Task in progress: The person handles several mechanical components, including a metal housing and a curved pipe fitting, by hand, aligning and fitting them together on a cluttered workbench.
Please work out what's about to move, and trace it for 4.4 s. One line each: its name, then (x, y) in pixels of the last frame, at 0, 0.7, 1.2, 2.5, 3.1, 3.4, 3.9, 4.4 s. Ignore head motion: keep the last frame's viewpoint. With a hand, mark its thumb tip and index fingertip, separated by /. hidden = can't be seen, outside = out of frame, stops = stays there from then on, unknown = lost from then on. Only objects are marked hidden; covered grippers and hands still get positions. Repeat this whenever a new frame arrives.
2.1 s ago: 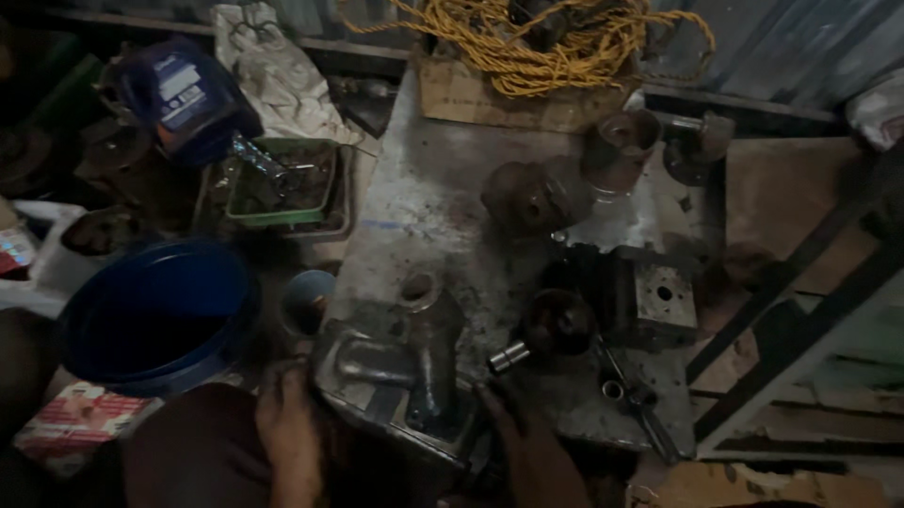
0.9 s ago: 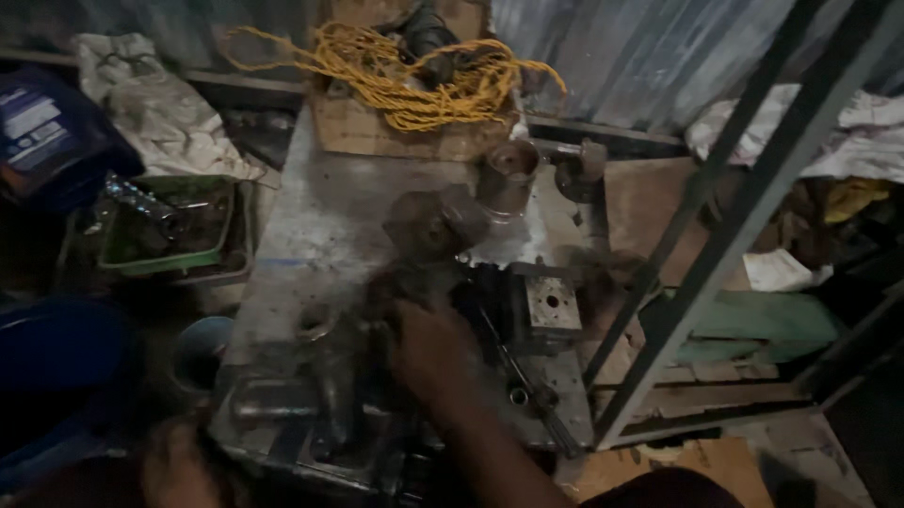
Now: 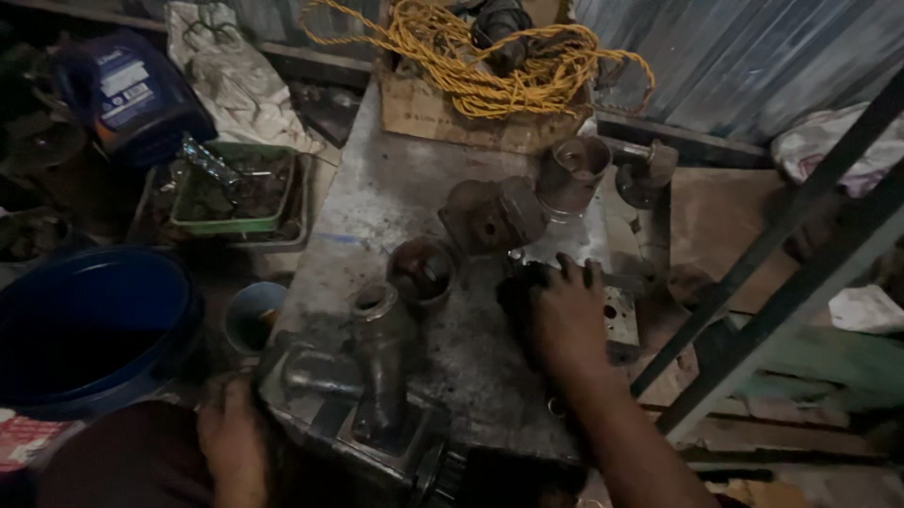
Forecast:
metal pump housing with curved pipe fitting: (360, 395) (358, 393) (359, 400) (374, 378) (387, 380) (395, 379) (388, 386) (381, 383)
black rag: (524, 294) (554, 278) (516, 255) (490, 290) stops
left hand: (235, 379)/(250, 371) (232, 373)/(247, 362) (234, 374)/(250, 362) (316, 374)/(282, 342) (326, 380)/(294, 347) (327, 378)/(303, 347) (327, 379)/(306, 348) (345, 413)/(299, 334)
right hand: (523, 306)/(526, 285) (579, 247)/(583, 253) (532, 224)/(545, 228) (388, 352)/(417, 297) (410, 315)/(419, 289) (423, 312)/(424, 292) (399, 317)/(408, 297) (392, 314)/(407, 295)

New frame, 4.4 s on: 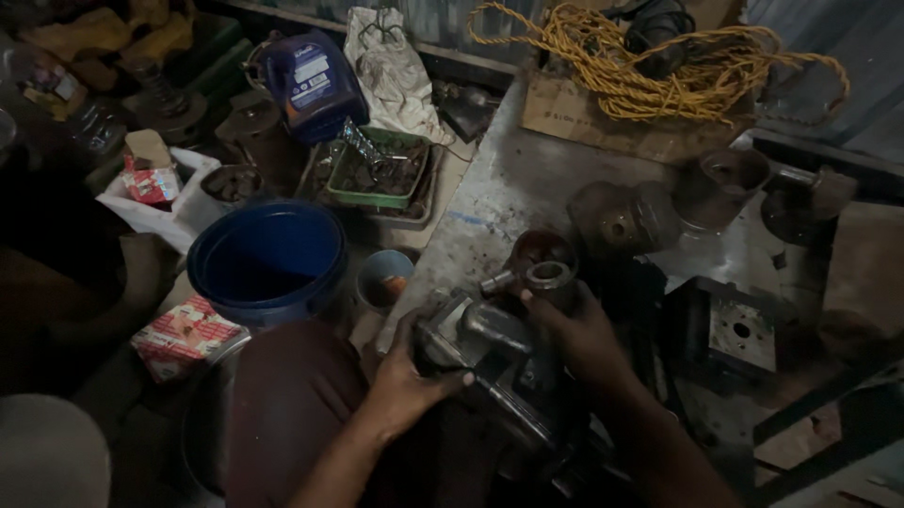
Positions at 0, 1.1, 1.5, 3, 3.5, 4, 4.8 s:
left hand: (471, 378)/(435, 300) (469, 397)/(426, 295) (472, 390)/(425, 296) (452, 390)/(417, 300) (453, 375)/(410, 295) (439, 364)/(418, 310) (441, 370)/(421, 312)
right hand: (528, 294)/(538, 281) (527, 289)/(546, 280) (530, 289)/(539, 276) (536, 294)/(549, 285) (529, 292)/(537, 280) (528, 298)/(535, 284) (557, 287)/(560, 277)

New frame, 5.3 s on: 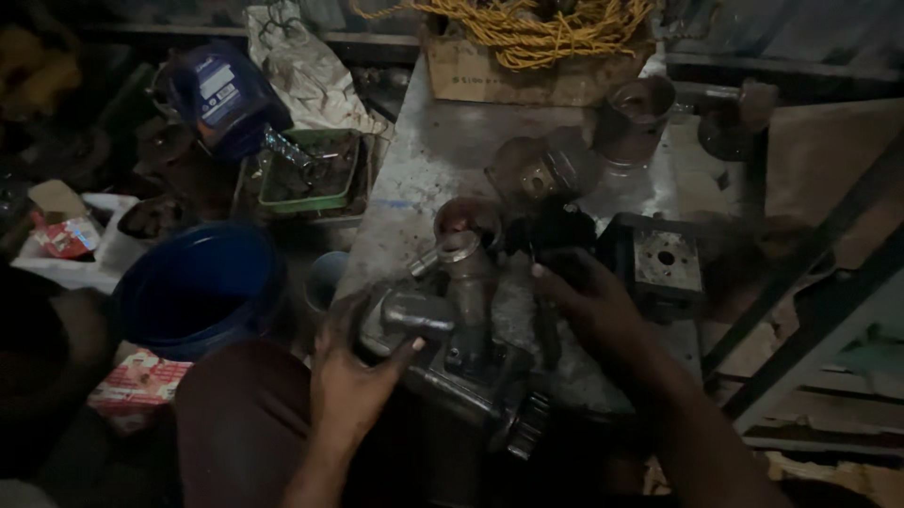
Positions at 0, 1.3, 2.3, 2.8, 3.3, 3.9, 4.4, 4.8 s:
metal pump housing with curved pipe fitting: (441, 343) (434, 342) (433, 335) (448, 323) (424, 301) (384, 289) (388, 292) (386, 307)
left hand: (416, 345)/(369, 290) (412, 350)/(374, 288) (418, 342)/(393, 285) (404, 297)/(394, 279) (385, 235)/(358, 213) (352, 318)/(355, 267) (338, 316)/(353, 259) (331, 326)/(342, 290)
right hand: (537, 272)/(538, 259) (441, 277)/(453, 263) (454, 289)/(487, 264) (476, 334)/(522, 274) (402, 326)/(491, 279) (369, 337)/(444, 276) (340, 334)/(444, 283) (370, 327)/(450, 274)

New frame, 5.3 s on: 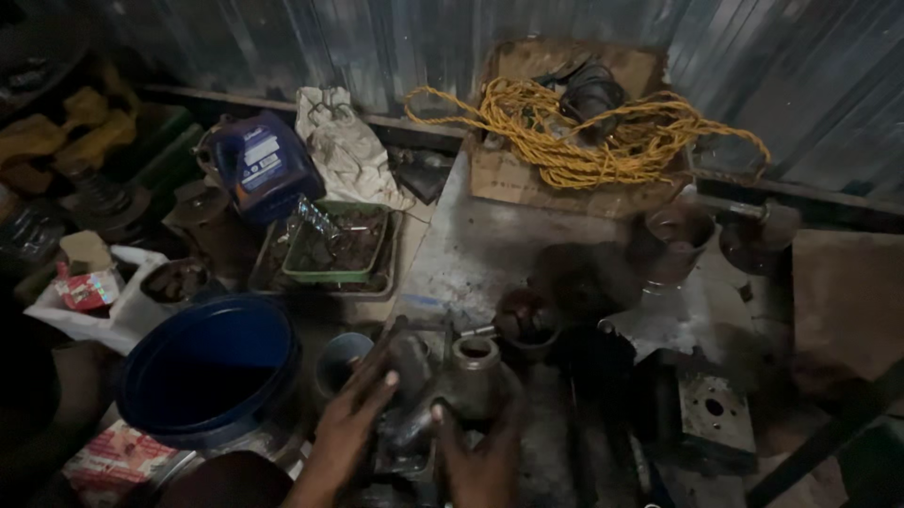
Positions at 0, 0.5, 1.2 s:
rusty metal cup with chrome spout: (527, 320) (527, 320) (542, 396)
left hand: (390, 376)/(384, 352) (402, 455)/(373, 395) (403, 470)/(378, 407)
right hand: (440, 404)/(497, 361) (508, 378)/(518, 362) (548, 449)/(543, 425)

